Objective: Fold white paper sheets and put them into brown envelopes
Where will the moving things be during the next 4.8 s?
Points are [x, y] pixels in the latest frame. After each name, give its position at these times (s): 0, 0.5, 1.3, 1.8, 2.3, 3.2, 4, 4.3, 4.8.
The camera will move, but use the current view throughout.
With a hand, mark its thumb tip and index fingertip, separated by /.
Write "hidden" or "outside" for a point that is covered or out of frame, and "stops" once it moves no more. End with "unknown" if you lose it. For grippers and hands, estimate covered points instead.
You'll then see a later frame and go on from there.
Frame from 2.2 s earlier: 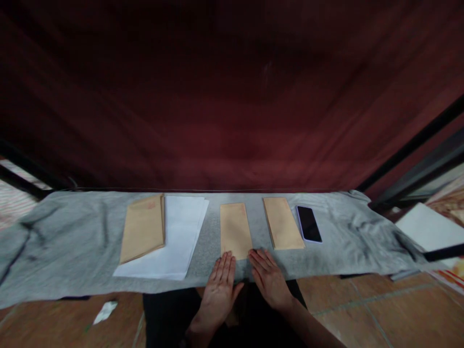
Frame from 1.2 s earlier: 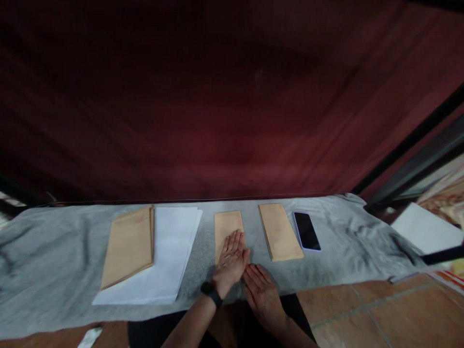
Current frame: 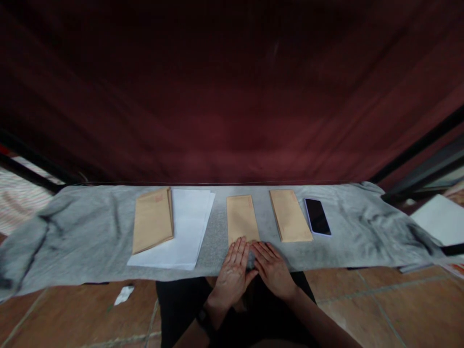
left hand: [254, 270]/[250, 245] [249, 271]/[247, 247] [235, 256]/[243, 247] [240, 234]/[242, 237] [243, 248]/[244, 253] [229, 241]/[229, 242] [234, 240]/[229, 243] [230, 241]/[230, 242] [246, 262]/[245, 247]
right hand: [259, 262]/[250, 247] [253, 262]/[246, 247] [263, 244]/[258, 240] [259, 236]/[253, 230] [248, 266]/[240, 248] [247, 265]/[241, 249] [244, 264]/[239, 248] [248, 261]/[243, 245] [252, 262]/[245, 244]

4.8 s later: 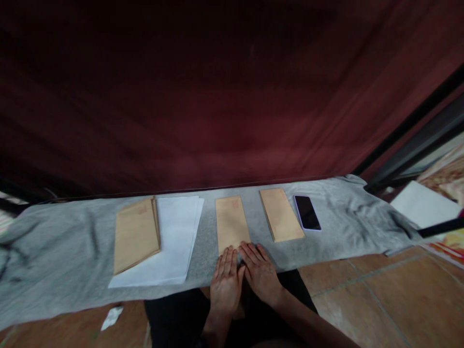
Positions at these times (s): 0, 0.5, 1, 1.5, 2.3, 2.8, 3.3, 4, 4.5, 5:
brown envelope: [232, 223] [233, 224] [233, 223] [233, 224] [241, 228] [241, 228] [240, 227] stops
left hand: [240, 268]/[238, 252] [232, 267]/[229, 254] [225, 251]/[222, 243] [232, 244]/[224, 235] [244, 253]/[238, 245] [231, 252]/[229, 241] [251, 265]/[252, 247] [252, 228]/[249, 213] [252, 237]/[253, 224] [255, 267]/[254, 246]
right hand: [246, 267]/[238, 249] [252, 263]/[247, 246] [241, 270]/[235, 253] [244, 258]/[237, 243] [258, 246]/[258, 247] [255, 249]/[258, 252] [262, 255]/[260, 244] [259, 269]/[250, 252] [259, 270]/[251, 253] [261, 265]/[254, 251]

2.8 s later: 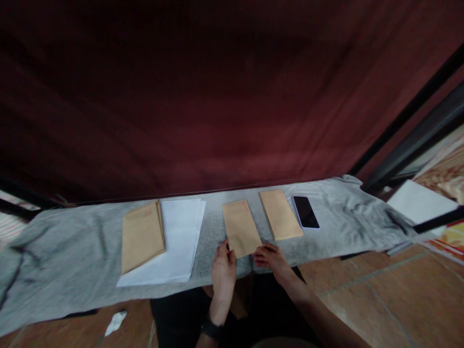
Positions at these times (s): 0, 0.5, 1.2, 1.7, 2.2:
left hand: [232, 251]/[231, 240] [252, 263]/[253, 246] [252, 228]/[249, 214] [252, 236]/[253, 224] [255, 265]/[254, 245]
right hand: [256, 247]/[259, 250] [262, 253]/[260, 243] [260, 267]/[251, 251] [260, 268]/[252, 251] [262, 263]/[255, 249]

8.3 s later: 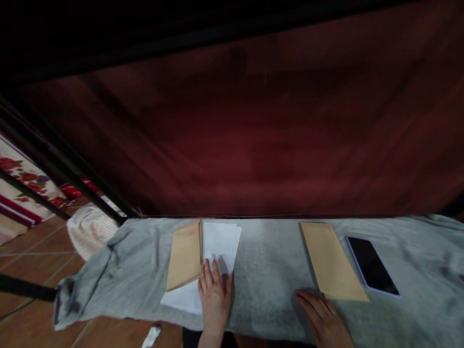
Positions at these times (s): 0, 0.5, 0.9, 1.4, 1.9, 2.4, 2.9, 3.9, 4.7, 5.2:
white paper sheet: [213, 265] [213, 265] [213, 265] [211, 265] [227, 272] [267, 276] [272, 268] [270, 266] [270, 271] [271, 271]
left hand: [224, 276]/[214, 260] [191, 269]/[172, 265] [187, 271]/[177, 265] [217, 308]/[217, 288] [245, 300]/[255, 285] [293, 322]/[288, 297] [269, 316]/[273, 294] [270, 264]/[271, 248] [262, 242]/[260, 231] [261, 253]/[260, 240]
right hand: [310, 314]/[295, 297] [305, 313]/[285, 299] [304, 313]/[286, 297] [303, 313]/[286, 297] [298, 301]/[287, 289] [299, 289]/[294, 274] [302, 287]/[296, 272] [280, 270]/[274, 255] [268, 238]/[267, 228] [275, 237]/[278, 226]

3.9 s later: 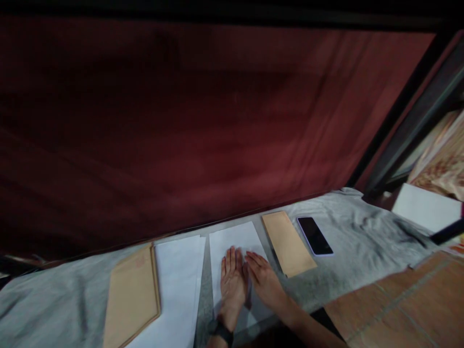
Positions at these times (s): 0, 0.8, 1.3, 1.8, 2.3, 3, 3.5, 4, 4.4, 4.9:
white paper sheet: [240, 270] [241, 274] [242, 274] [241, 267] [242, 272] [242, 271] [242, 271] [243, 279] [246, 284] [246, 289]
left hand: [239, 268]/[239, 251] [229, 248]/[226, 237] [229, 260]/[227, 247] [236, 307]/[239, 281] [236, 328]/[229, 305] [236, 334]/[235, 308] [233, 330]/[237, 305] [227, 347]/[238, 327] [215, 340]/[227, 325] [209, 339]/[227, 313]
right hand: [250, 270]/[242, 258] [235, 241]/[233, 232] [241, 239]/[243, 227] [239, 290]/[234, 272] [267, 315]/[262, 289] [277, 318]/[268, 293] [277, 319]/[267, 293] [289, 311]/[269, 301] [287, 326]/[271, 320] [284, 313]/[269, 306]

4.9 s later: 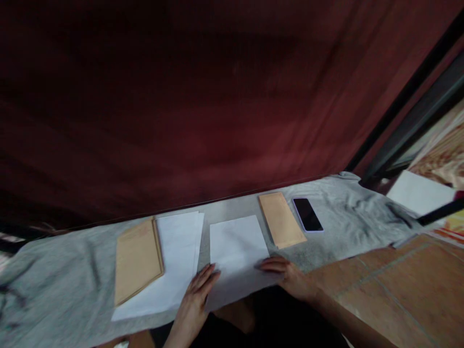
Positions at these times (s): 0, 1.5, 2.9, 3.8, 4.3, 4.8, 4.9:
white paper sheet: [239, 257] [234, 242] [236, 245] [234, 243] stops
left hand: [206, 293]/[222, 274] [212, 252]/[210, 256] [236, 244]/[231, 230] [228, 246]/[222, 232] stops
right hand: [272, 275]/[259, 270] [255, 245]/[256, 235] [240, 251]/[236, 235] [239, 237]/[242, 222] [246, 236]/[252, 221] [253, 256]/[257, 239] [253, 257]/[258, 240]

